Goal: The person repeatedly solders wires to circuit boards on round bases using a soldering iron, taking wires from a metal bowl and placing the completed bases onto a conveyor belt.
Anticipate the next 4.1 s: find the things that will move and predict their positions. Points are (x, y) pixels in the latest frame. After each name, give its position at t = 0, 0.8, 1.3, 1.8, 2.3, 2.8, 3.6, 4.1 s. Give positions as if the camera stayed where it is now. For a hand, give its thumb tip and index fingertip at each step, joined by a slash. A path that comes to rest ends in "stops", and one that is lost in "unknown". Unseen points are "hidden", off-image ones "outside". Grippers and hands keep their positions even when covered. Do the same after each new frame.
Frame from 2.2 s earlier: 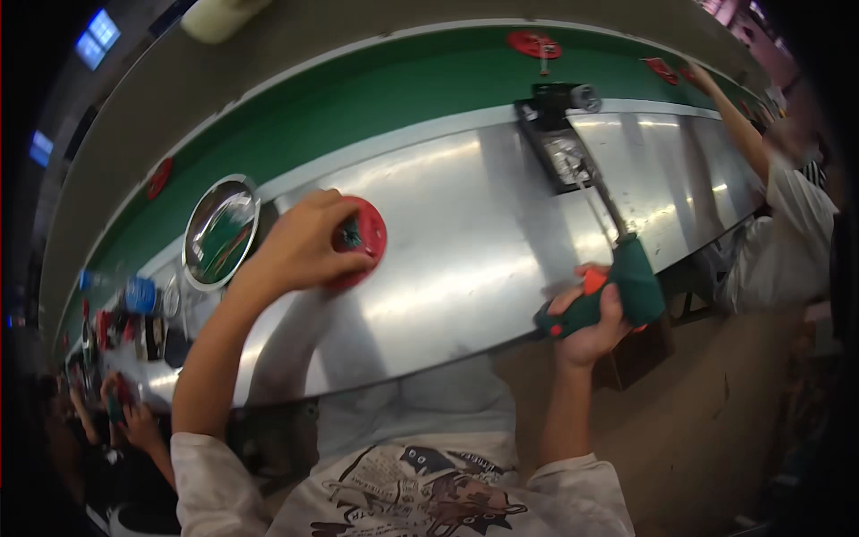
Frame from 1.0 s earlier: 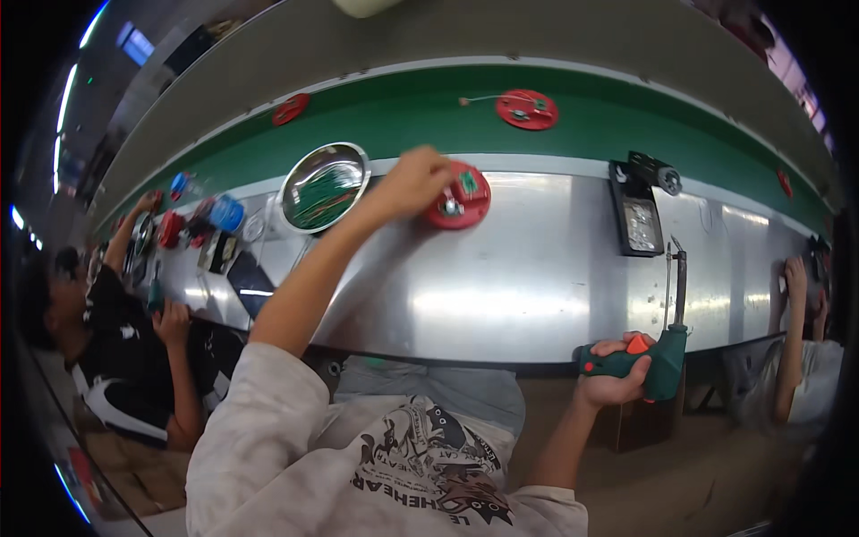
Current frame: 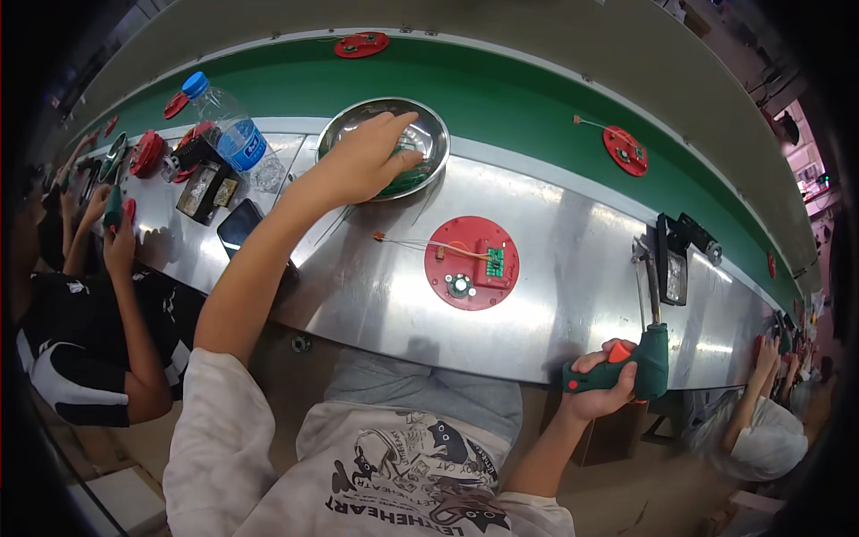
green soldering gun: (651, 357) (648, 357) (651, 363) (624, 363) (595, 345) (601, 339) (611, 348) (585, 348)
thin green wire: hidden hidden hidden (471, 244) (482, 259) stops
left hand: (411, 148)/(413, 125) (389, 153)/(404, 151) (401, 159)/(404, 156) (460, 238)/(466, 224) (474, 264)/(473, 259) (470, 264)/(471, 256) (472, 270)/(472, 264) (470, 275)/(472, 266)
right hand: (636, 364)/(624, 342) (634, 364)/(625, 341) (635, 367)/(626, 342) (595, 375)/(596, 342) (564, 370)/(570, 331) (578, 362)/(576, 329) (587, 368)/(588, 330) (557, 372)/(560, 338)

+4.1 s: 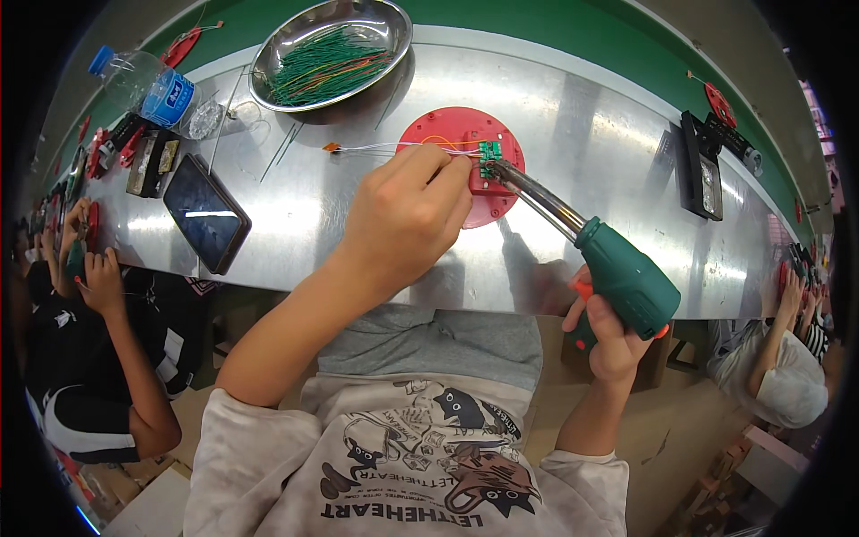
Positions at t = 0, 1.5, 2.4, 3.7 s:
green soldering gun: (623, 273) (707, 291) (708, 290) (708, 267)
round red base with circuit board: (462, 166) (535, 149) (695, 100) (695, 100)
round red base with circuit board: outside outside outside (451, 169)
left hand: (461, 183)/(462, 170) (493, 163)/(516, 119) outside (351, 33)/(351, 26)
right hand: (590, 305)/(590, 259) (695, 294)/(678, 274) (694, 301)/(676, 280) (694, 265)/(676, 260)

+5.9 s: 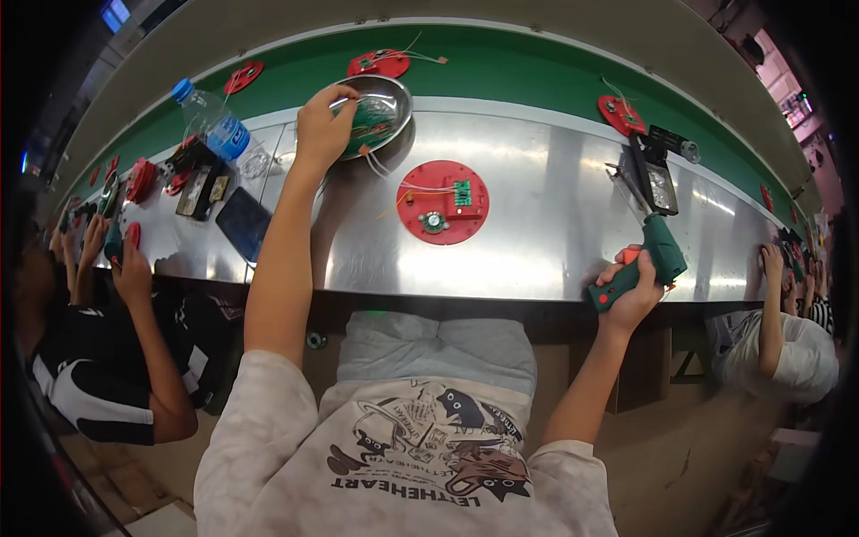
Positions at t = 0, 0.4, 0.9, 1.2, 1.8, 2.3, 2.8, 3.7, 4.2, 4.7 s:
green soldering gun: (660, 248) (621, 258) (569, 262) (563, 257) (581, 255) (569, 263) (569, 260) (634, 243) (581, 266) (563, 256)
thin green wire: (357, 103) (445, 184) (445, 197) stops
left hand: (346, 102)/(348, 99) (429, 190)/(440, 177) (438, 207)/(439, 197) stops
right hand: (643, 254)/(629, 252) (601, 279)/(599, 243) (546, 291)/(543, 252) (541, 288)/(536, 251) (557, 281)/(554, 246) (545, 290)/(544, 251) (547, 287)/(542, 256) (625, 254)/(603, 247) (560, 288)/(559, 255) (542, 283)/(538, 254)

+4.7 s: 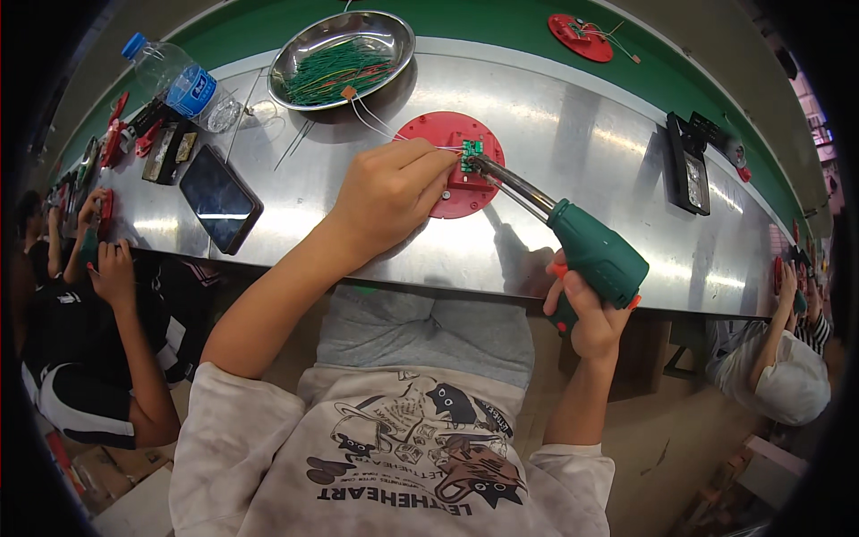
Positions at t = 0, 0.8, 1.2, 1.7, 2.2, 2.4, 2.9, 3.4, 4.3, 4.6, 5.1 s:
green soldering gun: (595, 250) (656, 244) (667, 243) (680, 250) (717, 302) (709, 303) (713, 306) (713, 297) (720, 296) (718, 288) (720, 288)
round red base with circuit board: (448, 164) (448, 164) (448, 164) (453, 168) (563, 15) (634, 26) stops
round red base with circuit board: (580, 36) (580, 36) (580, 36) (580, 36) (580, 36) (668, 74) (583, 132) (459, 184) stops
round red base with circuit board: outside outside outside outside outside outside outside outside (590, 119) stops
left hand: (442, 171)/(451, 157) (447, 169)/(452, 160) (447, 167)/(451, 159) (444, 169)/(451, 142) (576, 44)/(586, 14) (646, 84)/(643, 65) (543, 112)/(559, 121) outside (449, 70)/(453, 53) (352, 66)/(344, 61) (352, 62)/(352, 56)
right hand: (566, 278)/(564, 241) (636, 264)/(628, 223) (656, 257)/(633, 233) (670, 260)/(644, 245) (707, 301)/(692, 273) (702, 307)/(688, 278) (702, 307)/(689, 280) (705, 295)/(690, 273) (709, 291)/(692, 266) stops

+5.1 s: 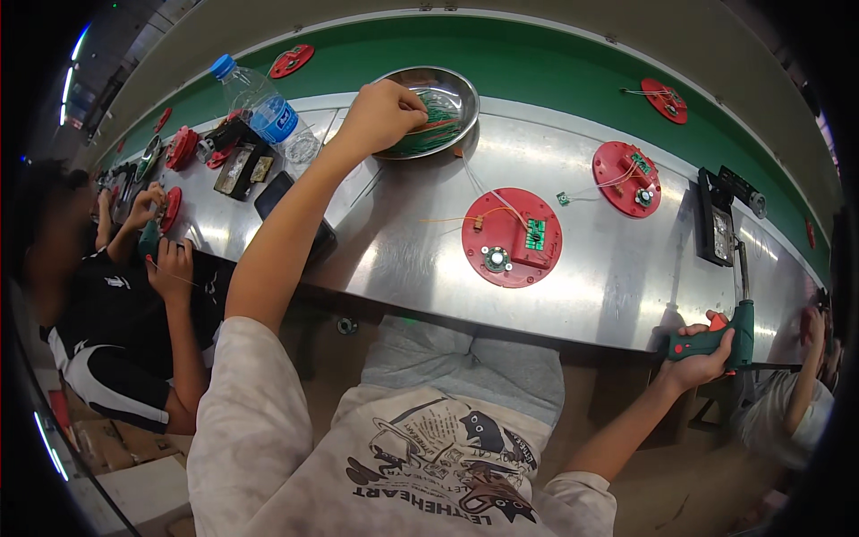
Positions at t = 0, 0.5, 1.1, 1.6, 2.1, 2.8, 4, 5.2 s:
green soldering gun: (740, 334) (740, 326) (647, 342) (644, 327) (646, 321) (668, 311) (625, 335) (676, 301)
thin green wire: (429, 115) (447, 113) (502, 239) (502, 234) (502, 236) (501, 233) (509, 237) (508, 239)
left hand: (420, 117)/(420, 110) (435, 112)/(447, 109) (480, 243)/(478, 240) (477, 240)/(476, 233) (477, 242)/(476, 234) (476, 240)/(474, 233) (497, 246)/(499, 241) (494, 245)/(497, 238)
right hand: (732, 332)/(719, 312) (727, 333)/(713, 310) (617, 364)/(615, 322) (617, 350)/(613, 319) (621, 346)/(616, 316) (645, 330)/(633, 309) (595, 357)/(602, 320) (659, 318)/(653, 284)

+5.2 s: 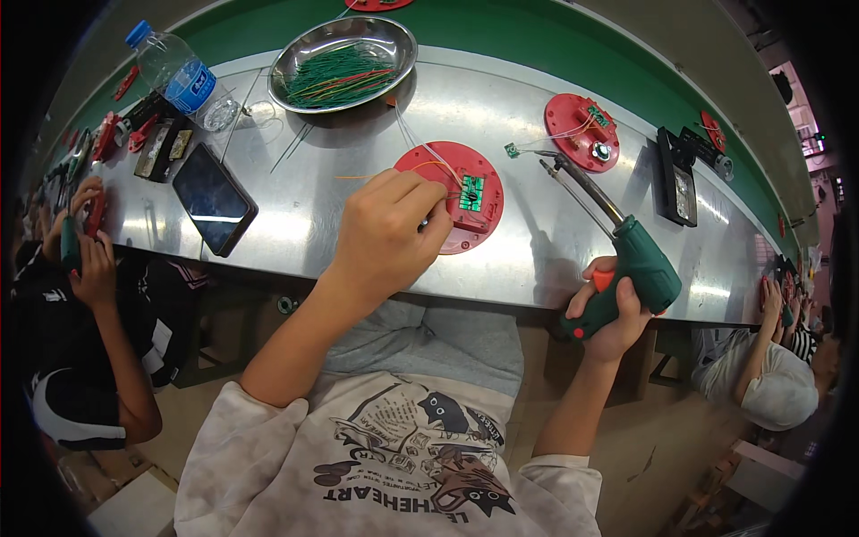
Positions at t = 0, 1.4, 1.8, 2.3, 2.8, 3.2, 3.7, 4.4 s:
green soldering gun: (644, 263) (665, 256) (669, 252) (673, 251) (669, 258) (676, 288) (666, 280) (669, 263)
round red base with circuit board: (378, 3) (378, 3) (378, 3) (378, 3) (378, 3) (378, 3) (467, 29) outside
left hand: (436, 203)/(440, 195) (652, 140)/(732, 101) unknown
right hand: (628, 281)/(617, 244) (652, 257)/(640, 243) (655, 248)/(640, 239) (660, 247)/(645, 241) (655, 259)/(642, 248) (660, 288)/(649, 265) (650, 281)/(642, 260) (656, 263)/(645, 249)

